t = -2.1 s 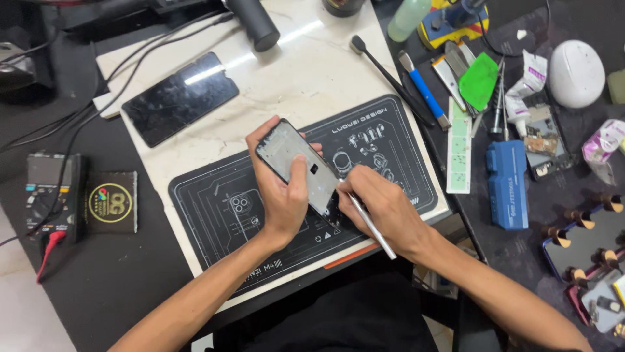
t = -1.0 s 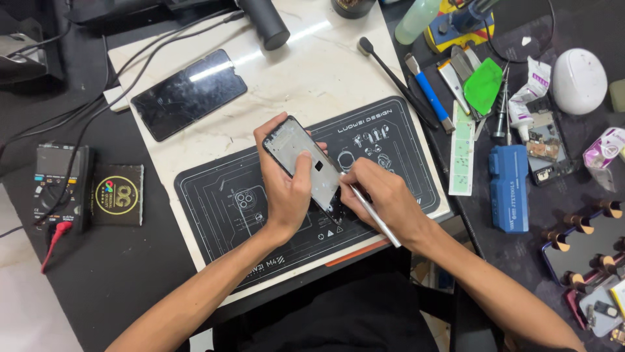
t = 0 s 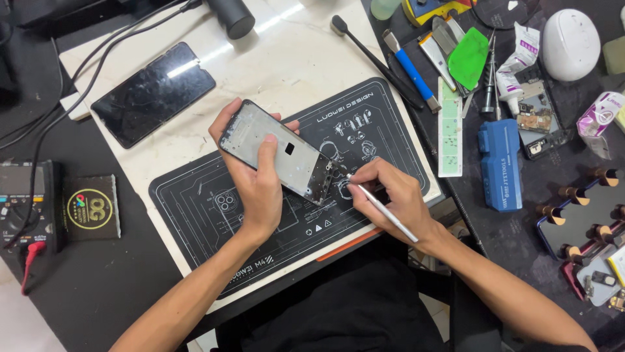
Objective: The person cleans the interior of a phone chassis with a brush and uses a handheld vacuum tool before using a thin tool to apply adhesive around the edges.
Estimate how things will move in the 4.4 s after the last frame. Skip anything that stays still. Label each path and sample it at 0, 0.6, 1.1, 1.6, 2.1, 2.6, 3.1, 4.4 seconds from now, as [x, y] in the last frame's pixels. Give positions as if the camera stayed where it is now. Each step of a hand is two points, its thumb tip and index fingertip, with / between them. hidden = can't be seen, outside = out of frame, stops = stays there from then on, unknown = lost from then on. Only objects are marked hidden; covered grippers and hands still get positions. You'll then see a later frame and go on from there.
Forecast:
phone chassis with gray inner plate: [277, 151] [274, 148] [275, 150] [274, 154] [275, 154] [264, 148] [274, 159] [262, 144]
silver precision knife: [381, 207] [375, 203] [376, 203] [366, 200] [370, 199] [377, 199] [368, 202] [367, 196]
left hand: [270, 140]/[238, 102] [266, 136]/[235, 100] [267, 136]/[235, 99] [265, 139]/[237, 103] [266, 140]/[236, 104] [259, 140]/[219, 103] [277, 155]/[232, 129] [264, 140]/[221, 93]
right hand: [351, 192]/[357, 181] [348, 192]/[353, 183] [348, 190]/[352, 181] [338, 188]/[340, 176] [344, 187]/[347, 177] [349, 189]/[353, 178] [342, 187]/[349, 178] [341, 184]/[344, 174]

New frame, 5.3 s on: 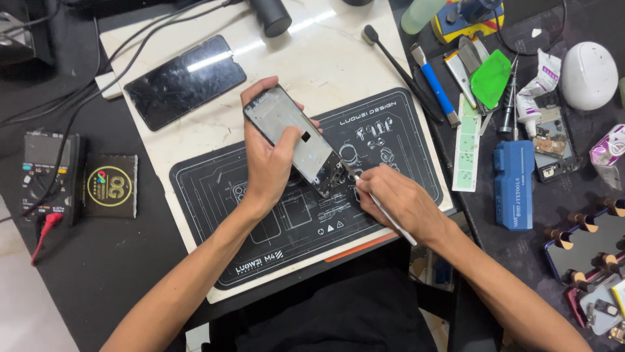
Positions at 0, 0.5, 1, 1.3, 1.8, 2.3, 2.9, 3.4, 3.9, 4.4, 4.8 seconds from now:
silver precision knife: [383, 209] [384, 208] [380, 202] [378, 200] [382, 203] [389, 203] [382, 201] [369, 189] [368, 188] [361, 180] [349, 166]
right hand: [359, 196]/[363, 183] [359, 195]/[365, 184] [354, 190]/[359, 180] [351, 184]/[356, 174] [355, 189]/[360, 178] [367, 197]/[367, 186] [361, 193]/[365, 180] [350, 182]/[350, 164] [346, 179]/[348, 162] [339, 170]/[339, 153] [324, 155]/[324, 140]

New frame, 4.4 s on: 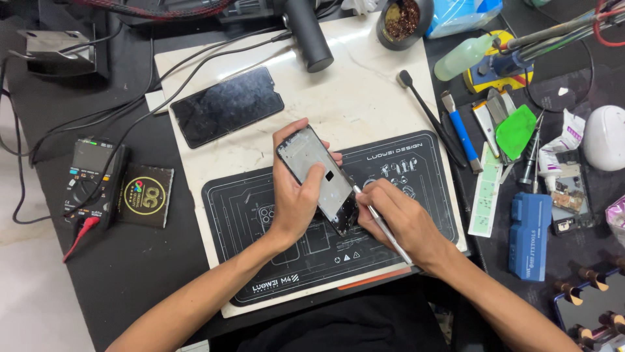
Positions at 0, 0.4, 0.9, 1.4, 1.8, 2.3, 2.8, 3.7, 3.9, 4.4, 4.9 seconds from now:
phone chassis with gray inner plate: [317, 179] [316, 177] [318, 178] [324, 180] [345, 213] [343, 180] [350, 186] [336, 177] stops
silver precision knife: [381, 223] [370, 208] [361, 193] [381, 195] [421, 168] [447, 164] [446, 179] [418, 231] [416, 224] stops
left hand: [318, 167]/[307, 122] [318, 168]/[308, 121] [321, 167]/[310, 123] [326, 172]/[316, 115] [352, 202]/[374, 172] [354, 196]/[347, 160] [326, 162]/[360, 165] [324, 169]/[316, 134] stops
right hand: [359, 209]/[362, 194] [347, 194]/[349, 181] [345, 190]/[348, 175] [358, 183]/[359, 169] [391, 169]/[393, 162] [402, 164]/[424, 160] [403, 180]/[432, 176] [397, 221]/[402, 210] stops

